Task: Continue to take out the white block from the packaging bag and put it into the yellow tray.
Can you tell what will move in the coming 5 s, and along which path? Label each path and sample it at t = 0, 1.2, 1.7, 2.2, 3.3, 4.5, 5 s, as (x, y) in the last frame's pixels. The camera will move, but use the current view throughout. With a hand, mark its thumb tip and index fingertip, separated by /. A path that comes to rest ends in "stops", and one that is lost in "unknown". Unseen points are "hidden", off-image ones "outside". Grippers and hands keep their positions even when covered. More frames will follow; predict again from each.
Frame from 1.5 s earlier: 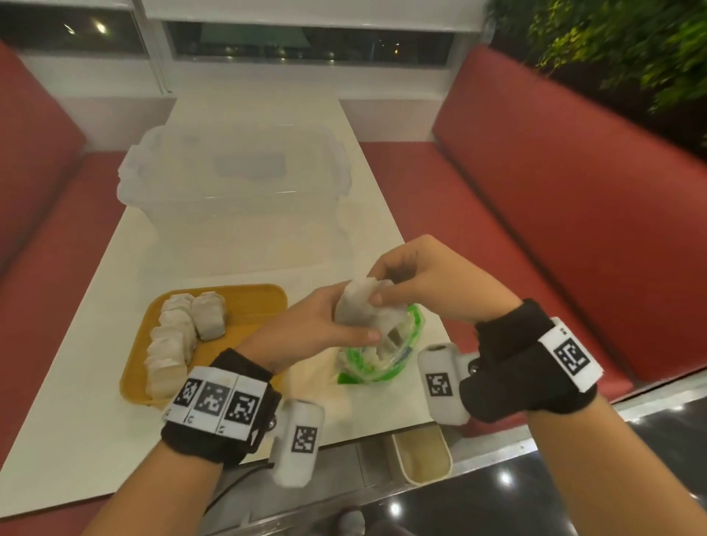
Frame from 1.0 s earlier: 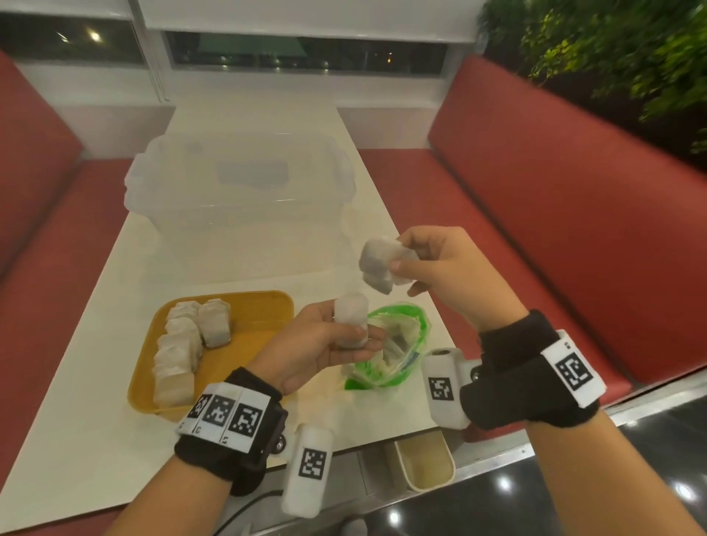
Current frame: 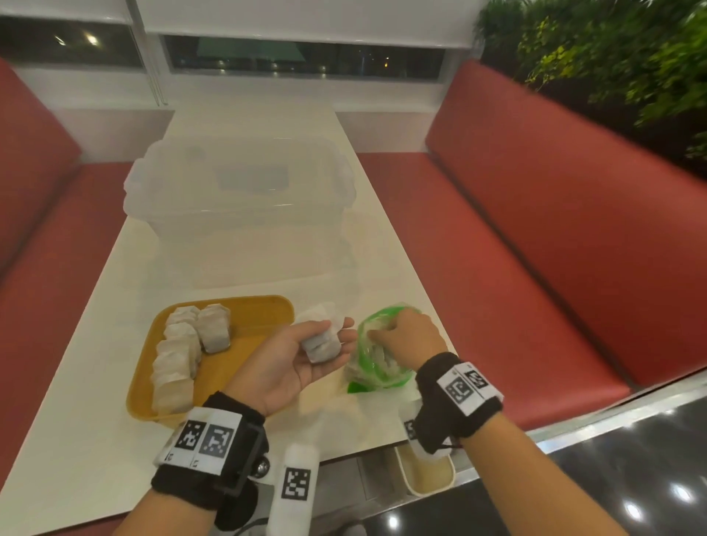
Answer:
bunch of white blocks: (320, 337) (328, 339) (312, 324) (291, 326) (174, 361) (134, 367) (121, 374)
white block: hidden hidden hidden (374, 302) (177, 361) (135, 340) (150, 334)
left hand: (331, 324)/(352, 324) (349, 331)/(359, 322) (321, 309)/(339, 307) (305, 316)/(316, 305) (167, 363)/(203, 337) (118, 346)/(168, 345) (140, 364)/(165, 351)
right hand: (371, 333)/(385, 345) (380, 293)/(385, 312) (372, 337)/(374, 340) (385, 290)/(386, 291) (212, 332)/(200, 327) (177, 313)/(171, 314) (174, 301)/(171, 299)

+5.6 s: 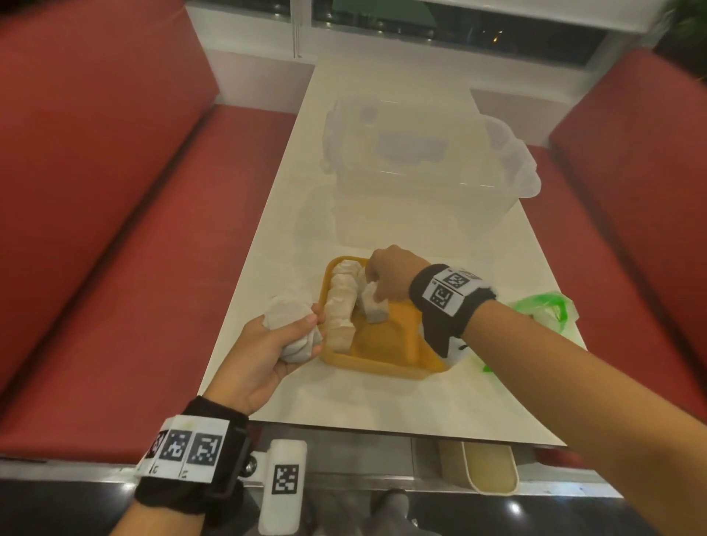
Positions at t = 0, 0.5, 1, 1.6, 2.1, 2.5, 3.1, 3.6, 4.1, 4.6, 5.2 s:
bunch of white blocks: (292, 328) (296, 333) (295, 331) (295, 332) (296, 331) (296, 332) (295, 329) (294, 331) (302, 329) (299, 329) (349, 297)
left hand: (312, 315)/(320, 306) (317, 321)/(324, 313) (316, 321)/(322, 313) (316, 321)/(322, 313) (317, 323)/(323, 315) (317, 324)/(324, 316) (314, 320)/(323, 315) (315, 321)/(324, 313) (321, 325)/(329, 318) (318, 319)/(329, 317) (364, 299)/(378, 288)
right hand: (375, 295)/(371, 281) (386, 282)/(379, 277) (375, 273)/(365, 263) (374, 271)/(373, 264) (402, 271)/(399, 275) (393, 269)/(383, 270) (370, 281)/(370, 273) (397, 271)/(396, 275) (380, 275)/(367, 278) (388, 267)/(380, 267) (349, 277)/(354, 267)

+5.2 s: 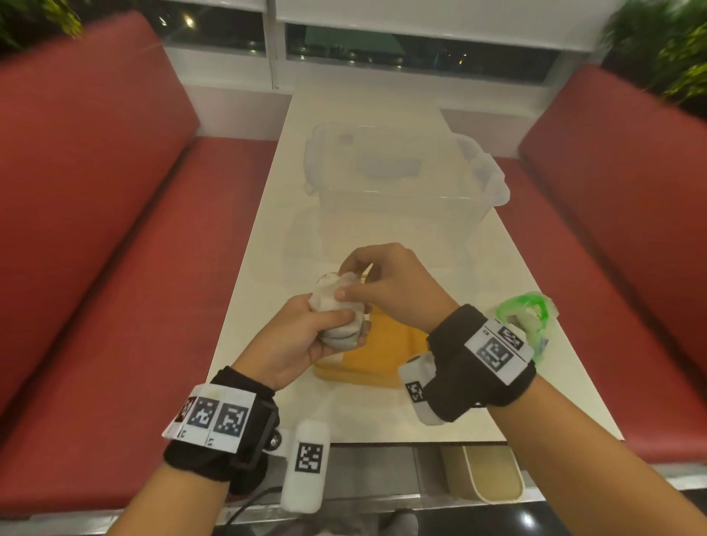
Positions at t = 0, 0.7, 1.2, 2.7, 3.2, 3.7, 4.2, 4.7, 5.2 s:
bunch of white blocks: (338, 311) (366, 299) (353, 296) (267, 348) (266, 351) (269, 351) (278, 349) (281, 351) (283, 352)
white block: hidden (387, 273) (395, 313) (357, 322) (361, 325) (359, 329) stops
left hand: (353, 311)/(365, 300) (380, 292)/(389, 285) (374, 295)/(379, 285) (282, 339)/(290, 330) (281, 341)/(288, 331) (284, 342)/(292, 332) (294, 341)/(300, 330) stops
right hand: (337, 292)/(341, 282) (410, 248)/(406, 253) (397, 281)/(386, 276) (363, 311)/(360, 304) (356, 315)/(355, 300) (362, 318)/(362, 308) (361, 326)/(360, 313) (364, 315)/(359, 310) (361, 318)/(362, 308)

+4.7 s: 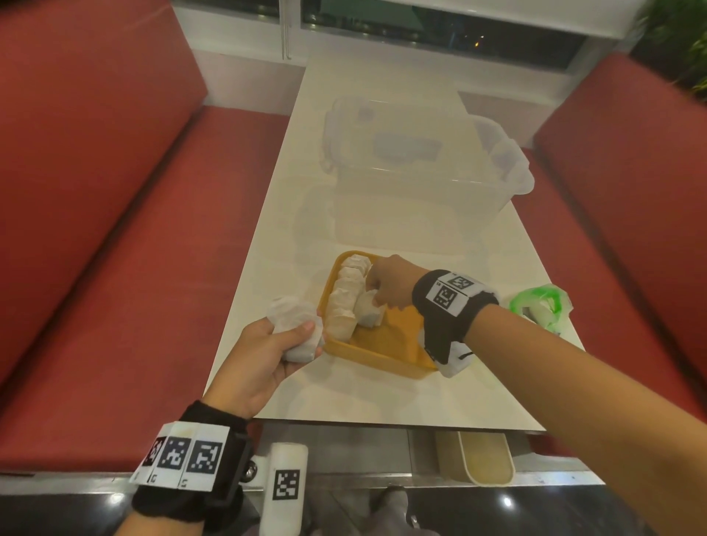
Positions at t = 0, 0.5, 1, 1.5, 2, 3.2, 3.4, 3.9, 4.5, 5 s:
bunch of white blocks: (295, 329) (297, 330) (297, 327) (303, 324) (302, 325) (299, 328) (309, 331) (317, 338) stops
white block: hidden hidden hidden hidden hidden (396, 281) (408, 274) (372, 316) (365, 312) (376, 316)
left hand: (312, 321)/(318, 311) (312, 322)/(316, 312) (312, 320)/(318, 310) (318, 318)/(323, 308) (319, 319)/(324, 310) (316, 322)/(321, 312) (325, 327)/(331, 319) (332, 338)/(339, 329) stops
right hand: (377, 298)/(371, 293) (373, 301)/(374, 291) (381, 305)/(375, 293) (371, 315)/(374, 298) (376, 310)/(383, 294) (408, 271)/(413, 279) (408, 265)/(408, 267) (381, 305)/(382, 301) (382, 321)/(379, 331) (388, 311)/(395, 306)

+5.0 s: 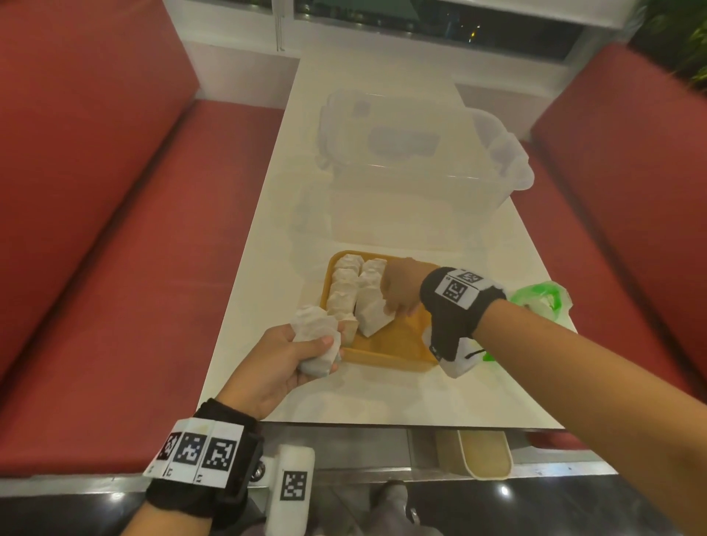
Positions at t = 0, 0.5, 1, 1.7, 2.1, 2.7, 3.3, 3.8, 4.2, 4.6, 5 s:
bunch of white blocks: (316, 339) (320, 340) (320, 340) (322, 340) (321, 340) (322, 339) (322, 338) (322, 339) (321, 338) (321, 337) (326, 299)
white block: (374, 315) (369, 310) (375, 319) (369, 312) (366, 304) stops
left hand: (330, 336)/(337, 327) (333, 338)/(338, 327) (333, 338)/(339, 326) (335, 337)/(340, 327) (336, 338)/(343, 328) (337, 337)/(345, 328) (337, 336)/(345, 326) (336, 336)/(344, 328) (336, 334)/(342, 327) (336, 334)/(343, 324) (340, 290)/(351, 288)
right hand: (387, 310)/(393, 305) (376, 294)/(369, 292) (377, 303)/(373, 299) (381, 320)/(383, 329) (377, 319)/(371, 322) (401, 278)/(402, 281) (372, 286)/(373, 268) (380, 269)/(375, 260) (376, 278)/(377, 263) (376, 268)/(378, 263) (390, 226)/(393, 236)

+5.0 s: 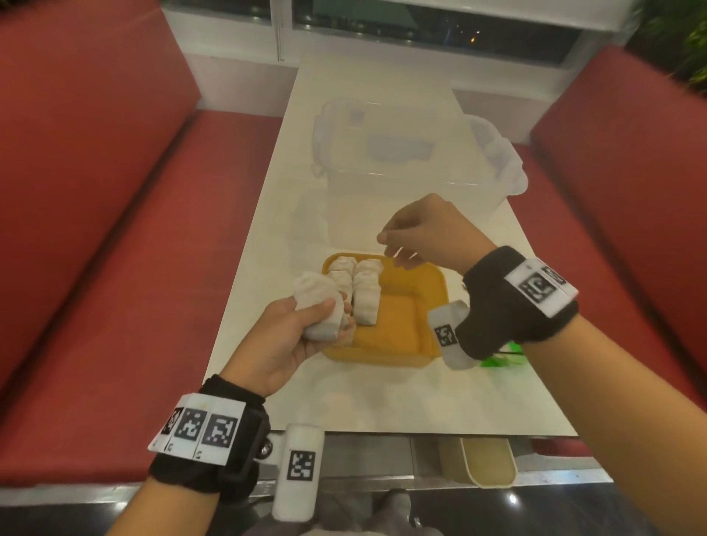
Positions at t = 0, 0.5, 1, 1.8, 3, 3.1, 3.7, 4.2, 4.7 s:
bunch of white blocks: (319, 306) (370, 273) (388, 279) (383, 286) (300, 316) (301, 318) (312, 321) (337, 304) (349, 295)
white block: hidden hidden hidden (417, 289) (369, 316) (368, 314) (366, 316) (372, 324) (372, 324)
white block: hidden hidden hidden hidden hidden hidden hidden (345, 296) (398, 286)
left hand: (332, 298)/(344, 295) (375, 255)/(398, 259) (389, 280)/(403, 273) (395, 281)/(398, 270) (318, 306)/(325, 307) (318, 309)/(327, 310) (321, 309)/(334, 309) (345, 307)/(354, 295) (350, 289)/(371, 288)
right hand: (382, 234)/(385, 243) (375, 281)/(391, 262) (411, 265)/(413, 259) (425, 272)/(426, 273) (372, 300)/(367, 297) (369, 308)/(362, 293) (374, 298)/(372, 295) (347, 270)/(352, 270) (408, 276)/(400, 271)

